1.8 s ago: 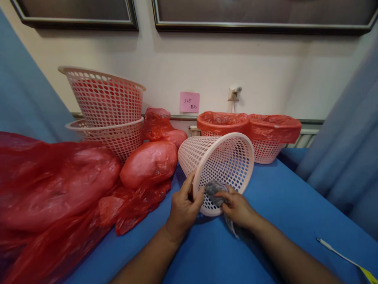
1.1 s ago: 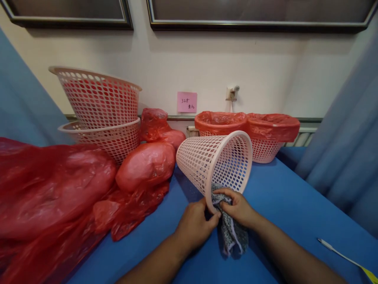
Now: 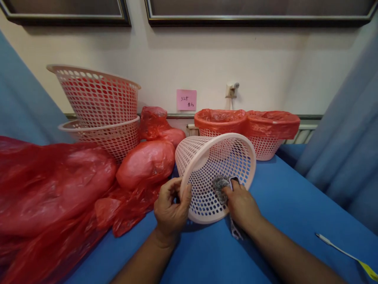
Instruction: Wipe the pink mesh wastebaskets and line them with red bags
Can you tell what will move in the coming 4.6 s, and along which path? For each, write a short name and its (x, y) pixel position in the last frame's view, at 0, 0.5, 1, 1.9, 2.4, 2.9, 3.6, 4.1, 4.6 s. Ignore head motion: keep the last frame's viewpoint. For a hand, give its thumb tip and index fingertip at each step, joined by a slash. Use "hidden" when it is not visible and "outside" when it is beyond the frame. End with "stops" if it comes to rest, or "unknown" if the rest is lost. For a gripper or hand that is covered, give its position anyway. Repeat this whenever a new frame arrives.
pink mesh wastebasket: (215, 175) (215, 167) (218, 175) (218, 171) (219, 175) (221, 171) (219, 171) (208, 177) (214, 169)
gray cleaning cloth: (223, 191) (227, 222) (221, 197) (225, 189) (225, 230) (233, 217) (224, 194) (227, 201) (230, 209)
left hand: (189, 188)/(183, 181) (211, 204)/(208, 211) (188, 186)/(187, 182) (205, 203)/(205, 206) (191, 194)/(190, 196) (220, 235)/(224, 219) (201, 199)/(200, 201) (184, 196)/(183, 201) (221, 222)/(216, 221)
right hand: (233, 201)/(222, 194) (216, 198)/(212, 189) (234, 209)/(222, 199) (237, 195)/(225, 190) (222, 218)/(208, 208) (229, 206)/(219, 197) (238, 202)/(224, 195) unknown

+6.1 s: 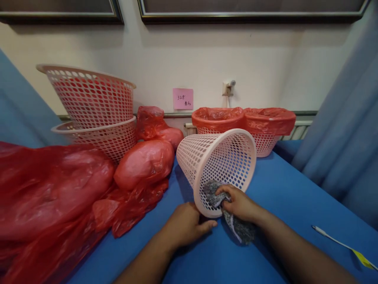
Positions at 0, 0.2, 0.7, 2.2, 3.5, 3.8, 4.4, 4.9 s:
pink mesh wastebasket: (217, 168) (211, 163) (212, 170) (213, 165) (208, 166) (206, 171) stops
gray cleaning cloth: (228, 211) (229, 219) (236, 163) (183, 177) (192, 185) (216, 230) (227, 188) (228, 216)
left hand: (216, 222)/(215, 215) (213, 211)/(214, 218) (197, 198)/(192, 215) (195, 202)/(190, 215) (176, 198)/(187, 213) (191, 196)/(187, 213) stops
right hand: (224, 204)/(215, 196) (219, 206)/(209, 196) (244, 176)/(234, 170) (201, 194)/(180, 191) (213, 208)/(190, 194) (233, 238)/(224, 240) (233, 200)/(223, 191) (231, 205)/(220, 197)

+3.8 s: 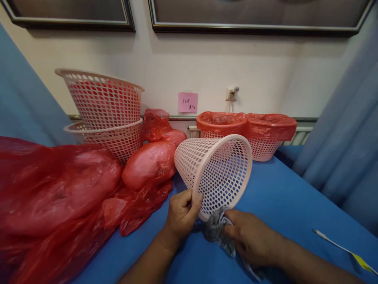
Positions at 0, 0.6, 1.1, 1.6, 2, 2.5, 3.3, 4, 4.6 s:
pink mesh wastebasket: (214, 172) (212, 172) (212, 172) (211, 171) (215, 167) (216, 171) (217, 170) (220, 171) (221, 165)
gray cleaning cloth: (221, 230) (231, 190) (232, 218) (246, 163) (214, 232) (228, 211) (228, 212) (236, 205) (205, 172)
left hand: (200, 195)/(195, 212) (202, 197)/(197, 214) (201, 197)/(198, 213) (205, 198)/(201, 214) (203, 201)/(201, 217) (207, 201)/(202, 218) (210, 201)/(205, 217) (211, 202)/(207, 216) (208, 203)/(204, 214)
right hand: (237, 238)/(229, 240) (237, 202)/(227, 193) (235, 206)/(224, 198) (247, 158)/(243, 149) (214, 207)/(204, 196) (231, 204)/(219, 193) (231, 205)/(219, 196) (242, 203)/(230, 194) (221, 184)/(205, 177)

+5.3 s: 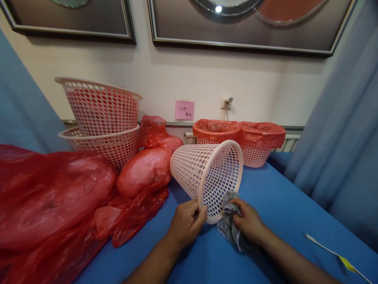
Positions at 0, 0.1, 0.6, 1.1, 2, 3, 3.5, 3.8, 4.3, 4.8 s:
pink mesh wastebasket: (207, 176) (208, 174) (207, 175) (207, 167) (217, 185) stops
gray cleaning cloth: (231, 219) (218, 238) (233, 219) (244, 214) (248, 216) (247, 214) (247, 213) (247, 213) (247, 212) (253, 223)
empty red plastic bag: (68, 250) (68, 250) (68, 250) (68, 250) (68, 250) (68, 250) (50, 275) (51, 277) outside outside
puffed red plastic bag: (144, 180) (144, 180) (144, 180) (144, 180) (144, 180) (145, 189) stops
left hand: (206, 207)/(201, 220) (207, 207)/(202, 220) (199, 202)/(198, 216) (172, 179)/(175, 197) (188, 207)/(189, 211) (155, 253)/(156, 256) (117, 240)/(118, 225) (109, 246)/(114, 245) (123, 263)/(120, 256) (55, 257)/(51, 240)
right hand: (236, 218)/(228, 205) (226, 229)/(216, 211) (239, 208)/(232, 200) (245, 193)/(245, 185) (252, 201)/(247, 194) (246, 204)/(242, 200) (244, 206)/(240, 201) (245, 206)/(240, 201) (244, 207)/(240, 202) (231, 249)/(222, 250)

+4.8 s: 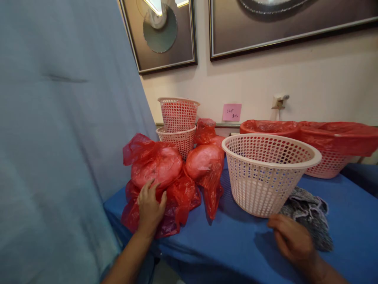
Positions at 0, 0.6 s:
left hand: (163, 190)/(160, 182) (164, 186)/(160, 171)
right hand: (276, 229)/(267, 226) (181, 212)/(173, 206)

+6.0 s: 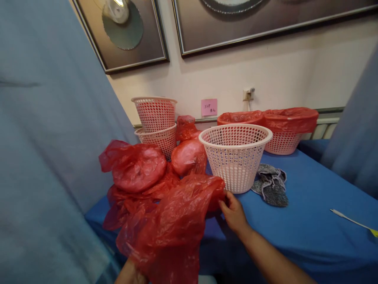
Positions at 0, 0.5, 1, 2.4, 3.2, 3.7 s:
empty red plastic bag: (171, 225) (180, 210) (191, 200) (208, 94) (219, 119) (220, 128)
right hand: (216, 199)/(216, 196) (232, 190)/(230, 190) (247, 187)/(248, 188) (252, 122)/(250, 119) (238, 114)/(247, 114) (242, 125)/(246, 125)

